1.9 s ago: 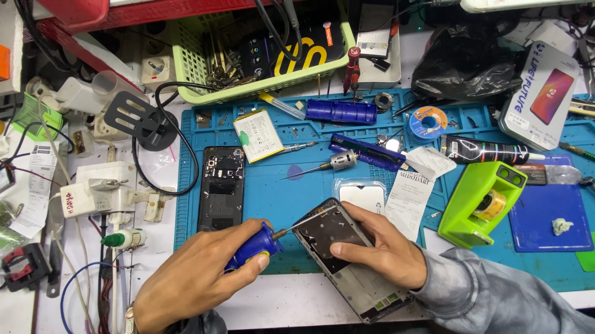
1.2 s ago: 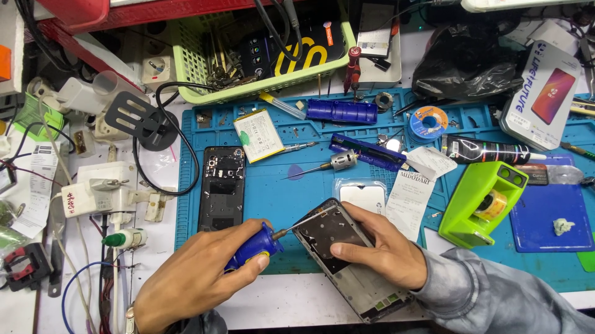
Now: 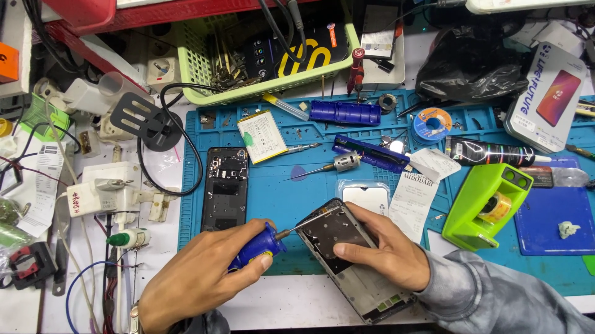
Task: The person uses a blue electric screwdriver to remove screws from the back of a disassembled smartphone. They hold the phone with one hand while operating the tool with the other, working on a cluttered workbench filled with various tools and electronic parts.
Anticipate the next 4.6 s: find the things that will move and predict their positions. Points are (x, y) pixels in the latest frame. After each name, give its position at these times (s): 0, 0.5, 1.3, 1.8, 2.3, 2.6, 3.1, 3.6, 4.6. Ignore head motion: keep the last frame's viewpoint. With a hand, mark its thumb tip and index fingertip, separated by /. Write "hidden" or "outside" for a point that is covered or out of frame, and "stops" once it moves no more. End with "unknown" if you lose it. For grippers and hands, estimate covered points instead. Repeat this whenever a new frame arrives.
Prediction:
blue electric screwdriver: (258, 249) (258, 249) (257, 249) (258, 250) (255, 246) (248, 240) (255, 246) stops
left hand: (273, 256)/(272, 235) (272, 258)/(273, 233) (272, 256)/(273, 233) (274, 257)/(274, 231) (270, 253)/(270, 229) (262, 247)/(266, 221) (269, 252)/(269, 228) (268, 253)/(267, 226) (274, 250)/(272, 228)

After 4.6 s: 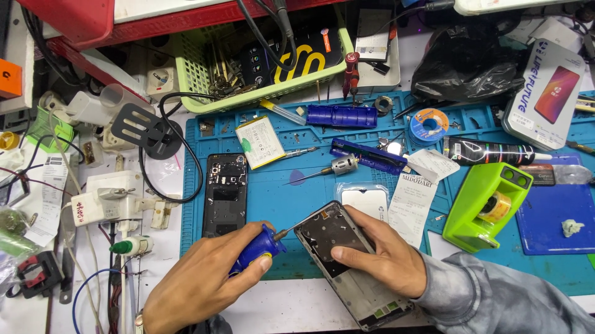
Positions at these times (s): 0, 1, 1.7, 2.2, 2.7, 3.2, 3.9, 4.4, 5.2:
blue electric screwdriver: (256, 250) (257, 254) (257, 250) (257, 252) (258, 254) (258, 254) (254, 251) (230, 209) (260, 203)
black and gray smartphone frame: (353, 265) (353, 267) (352, 266) (353, 266) (352, 266) (352, 266) (353, 266) (356, 285) (353, 302)
left hand: (271, 256)/(271, 234) (272, 261)/(273, 233) (270, 257)/(271, 233) (271, 259)/(272, 234) (271, 261)/(273, 234) (272, 260)/(274, 239) (268, 258)/(269, 232) (246, 208)/(232, 192) (274, 204)/(252, 195)
right hand: (332, 248)/(319, 219) (332, 248)/(319, 217) (331, 248)/(318, 221) (332, 248)/(319, 220) (331, 250)/(318, 220) (332, 248)/(318, 220) (331, 249)/(318, 220) (337, 266)/(322, 236) (343, 303)/(320, 263)

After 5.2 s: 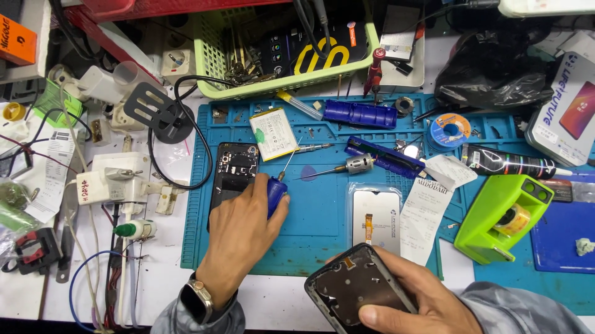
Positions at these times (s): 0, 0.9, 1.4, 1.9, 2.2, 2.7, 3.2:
blue electric screwdriver: (273, 197) (263, 232) stops
black and gray smartphone frame: (370, 306) (371, 290) (376, 288) (379, 285) (379, 284) (375, 281) (368, 283)
left hand: (287, 198)/(265, 187) (313, 289)/(329, 224) (347, 308)/(366, 237) (356, 322)/(372, 250) (360, 316)/(375, 245) (356, 316)/(371, 242) (358, 249)/(360, 231)
right hand: (362, 306)/(335, 262) (358, 274)/(340, 247) (357, 269)/(334, 229) (360, 266)/(340, 229) (359, 264)/(343, 232) (358, 258)/(344, 228) (351, 261)/(338, 222)

